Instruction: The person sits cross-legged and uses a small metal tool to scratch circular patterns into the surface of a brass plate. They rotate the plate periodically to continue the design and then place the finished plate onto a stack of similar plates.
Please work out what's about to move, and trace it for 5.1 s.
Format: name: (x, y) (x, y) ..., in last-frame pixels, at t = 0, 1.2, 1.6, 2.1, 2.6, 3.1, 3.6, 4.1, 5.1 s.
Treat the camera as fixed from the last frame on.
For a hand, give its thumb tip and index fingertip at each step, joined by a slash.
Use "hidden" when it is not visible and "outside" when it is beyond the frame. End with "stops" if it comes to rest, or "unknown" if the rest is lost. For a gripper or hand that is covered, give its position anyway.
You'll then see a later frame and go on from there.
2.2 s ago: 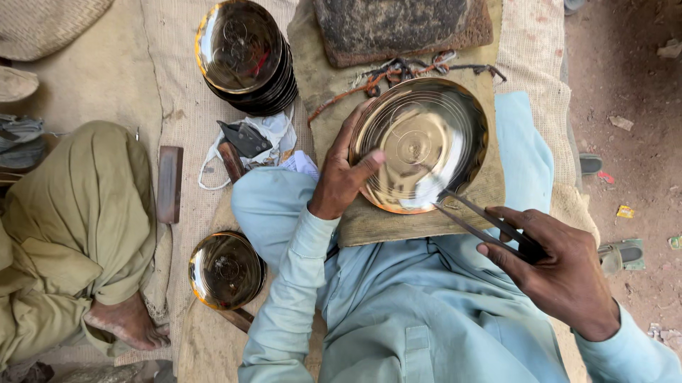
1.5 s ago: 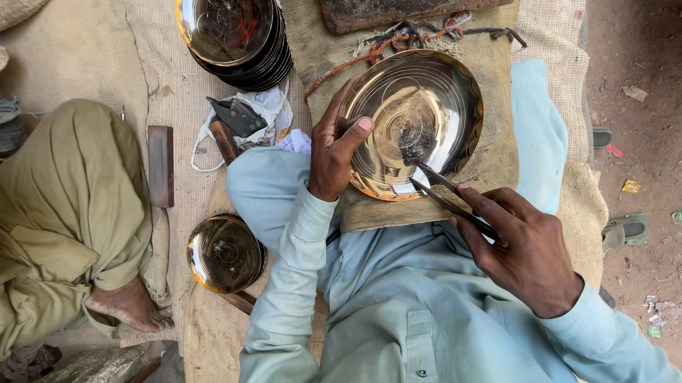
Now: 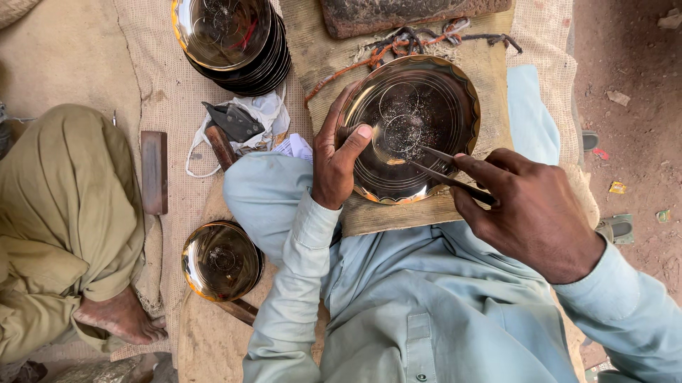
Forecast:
engraved brass plate: (408, 130) (400, 124) (395, 123) (395, 121) (391, 123) (389, 124) (384, 122) (410, 106) (414, 120)
metal divider compass: (456, 178) (415, 167) (403, 151) (444, 171) (451, 148) (428, 168) (459, 154) (497, 138) (460, 190)
left hand: (368, 127)/(356, 81) (354, 132)/(361, 86) (354, 130)/(358, 81) (354, 130)/(358, 80) (350, 132)/(355, 80) (347, 134)/(349, 80) (348, 132)/(353, 88) (372, 175)/(364, 106) (376, 177)/(366, 112)
right hand: (457, 195)/(457, 158) (459, 204)/(426, 172) (418, 167)/(417, 154) (493, 191)/(495, 184) (458, 175)/(449, 143) (434, 167)/(462, 192) (411, 157)/(406, 139) (500, 169)/(503, 124) (469, 215)/(463, 178)

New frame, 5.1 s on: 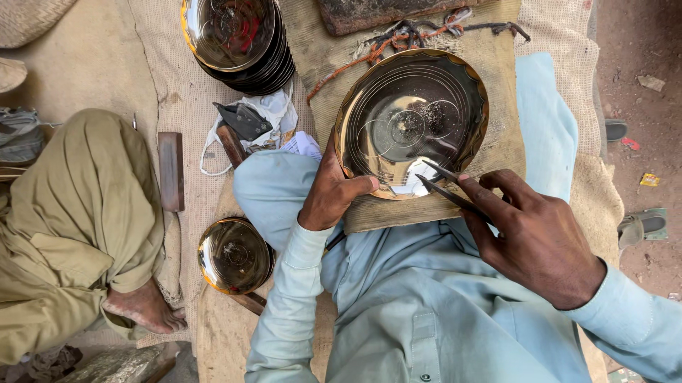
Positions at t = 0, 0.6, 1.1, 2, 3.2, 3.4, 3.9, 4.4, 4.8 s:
engraved brass plate: (411, 124) (410, 122) (412, 122) (410, 122) (414, 119) (414, 118) (411, 116) (401, 133) (396, 151)
metal divider compass: (460, 194) (432, 164) (455, 165) (405, 149) (461, 148) (470, 142) (452, 158) (438, 148) (512, 217)
left hand: (375, 183)/(364, 118) (375, 183)/(362, 121) (378, 182)/(365, 119) (380, 177)/(368, 123) (388, 172)/(358, 113) (392, 167)/(371, 114) (384, 168)/(367, 113) (355, 137)/(365, 75) (352, 179)/(330, 159)
right hand: (471, 219)/(463, 181) (473, 181)/(475, 165) (457, 187)/(460, 149) (460, 178)/(439, 153) (463, 181)/(451, 135) (470, 172)/(466, 146) (448, 149)/(481, 176) (453, 175)/(462, 160) (497, 241)/(502, 206)

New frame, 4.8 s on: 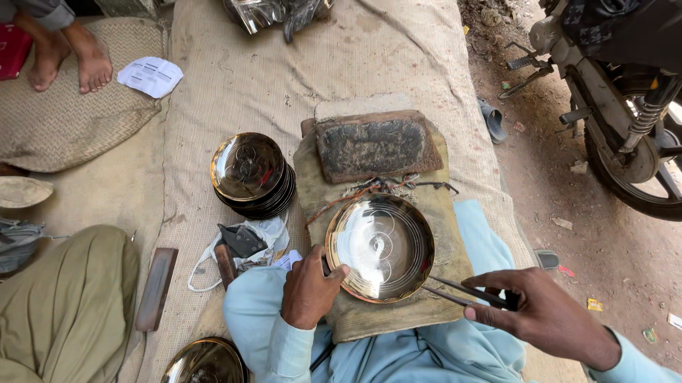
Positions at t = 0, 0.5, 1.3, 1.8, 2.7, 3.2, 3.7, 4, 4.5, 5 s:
engraved brass plate: (379, 248) (383, 239) (381, 226) (383, 222) (381, 224) (381, 225) (376, 224) (370, 223) (371, 223) (377, 225)
metal divider compass: (471, 296) (473, 299) (429, 289) (424, 286) (421, 270) (418, 268) (393, 253) (393, 249) (417, 263) (411, 261)
left hand: (346, 270)/(327, 254) (339, 228)/(330, 203) (364, 257)/(360, 228) (366, 255)/(359, 228) (364, 258)/(356, 229) (364, 258)/(356, 230) (369, 274)/(358, 221) stops
right hand: (462, 314)/(463, 288) (470, 316)/(466, 286) (426, 307)/(425, 272) (427, 308)/(422, 273) (422, 289)/(421, 255) (419, 284)/(418, 252) (437, 277)/(403, 251) (414, 264)/(396, 250) (460, 288)/(444, 274) (413, 272)/(436, 279)

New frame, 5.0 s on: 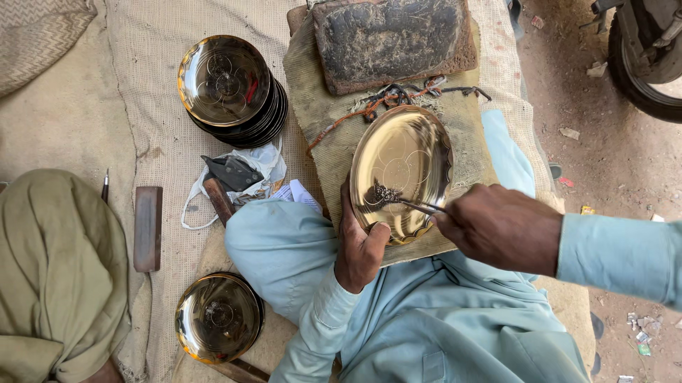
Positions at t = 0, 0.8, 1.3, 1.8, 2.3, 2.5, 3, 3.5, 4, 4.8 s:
engraved brass plate: (402, 174) (279, 131) (215, 77) stops
engraved brass plate: (218, 318) (218, 318) (218, 318) (215, 339) (205, 268) (373, 175) (410, 177) stops
metal divider compass: (428, 209) (478, 199) (486, 232) (483, 229) (500, 214) (510, 213) (470, 235) (466, 233) (429, 207) (453, 211)
left hand: (379, 228)/(366, 169) (259, 163)/(237, 147) (187, 269)/(138, 274) (202, 374)/(186, 377) (237, 321)/(207, 295) (341, 214)/(326, 180) (383, 210)/(345, 171) stops
right hand: (433, 221)/(456, 226) (469, 221)/(467, 184) (480, 251)/(487, 230) (479, 250)/(484, 229) (511, 244)/(505, 209) (507, 247)/(506, 203) (467, 254)/(459, 214) (470, 256)/(457, 217) (463, 210)/(455, 205) (456, 232)/(454, 196)

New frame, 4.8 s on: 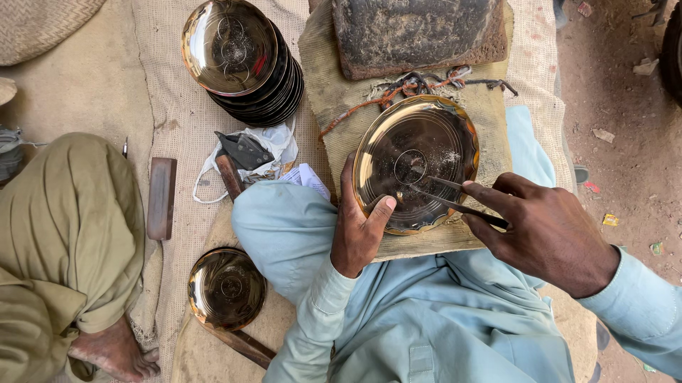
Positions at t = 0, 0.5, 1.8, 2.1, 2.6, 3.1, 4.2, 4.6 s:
engraved brass plate: (416, 165) (419, 163) (411, 159) (413, 161) (414, 161) (409, 163) (465, 183) (437, 165)
metal divider compass: (462, 202) (443, 197) (416, 194) (451, 203) (451, 182) (456, 199) (461, 79) (491, 210)
left hand: (392, 198)/(359, 152) (389, 214)/(359, 152) (390, 215)/(360, 147) (387, 216)/(362, 148) (389, 213)/(359, 153) (382, 214)/(354, 151) (389, 220)/(379, 154) (381, 191)/(367, 141)
right hand: (463, 225)/(466, 187) (496, 226)/(447, 195) (464, 244)/(448, 215) (508, 225)/(509, 212) (474, 202)/(455, 167) (455, 191)/(485, 216) (466, 115)/(483, 81) (488, 233)/(490, 187)

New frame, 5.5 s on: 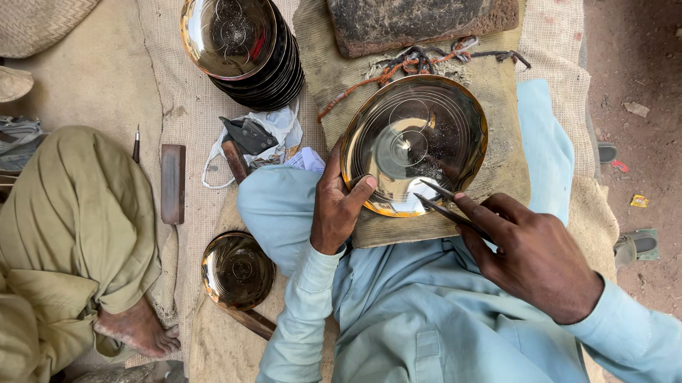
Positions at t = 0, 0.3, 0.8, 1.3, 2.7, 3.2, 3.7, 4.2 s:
metal divider compass: (456, 210) (440, 185) (448, 193) (445, 188) (425, 175) (427, 184) (444, 169) (455, 173)
left hand: (372, 180)/(357, 132) (372, 178)/(356, 131) (371, 179)/(357, 130) (372, 179)/(355, 131) (392, 215)/(358, 136) stops
right hand: (465, 237)/(453, 195) (467, 199)/(447, 179) (454, 217)/(456, 180) (455, 211)/(458, 177) (458, 197)/(433, 172) (479, 228)/(450, 196) (488, 192)/(455, 168) (452, 191)/(477, 184)

